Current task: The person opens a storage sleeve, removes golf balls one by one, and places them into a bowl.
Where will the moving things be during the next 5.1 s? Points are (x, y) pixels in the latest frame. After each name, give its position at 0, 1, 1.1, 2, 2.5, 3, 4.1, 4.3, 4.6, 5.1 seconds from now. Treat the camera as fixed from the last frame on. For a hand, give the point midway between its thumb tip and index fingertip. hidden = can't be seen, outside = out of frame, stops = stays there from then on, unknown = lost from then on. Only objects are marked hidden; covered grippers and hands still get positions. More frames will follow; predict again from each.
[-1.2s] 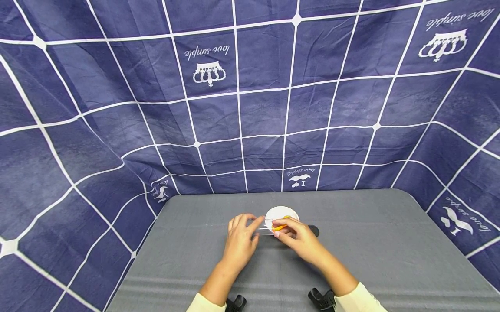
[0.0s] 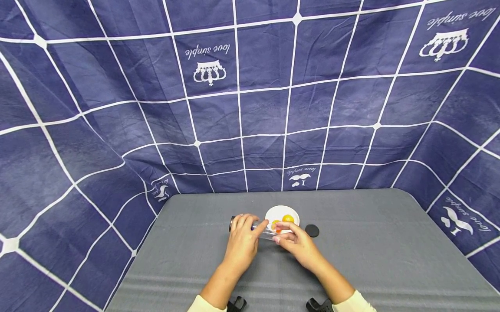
blue golf ball: hidden (277, 232) (277, 232) (279, 224) (281, 219) (282, 222) (280, 227) stops
left hand: (258, 232) (260, 232) (261, 232) (259, 230) (254, 228) (250, 228) stops
right hand: (274, 236) (275, 235) (275, 235) (278, 226) (276, 221) (278, 225) (275, 230) stops

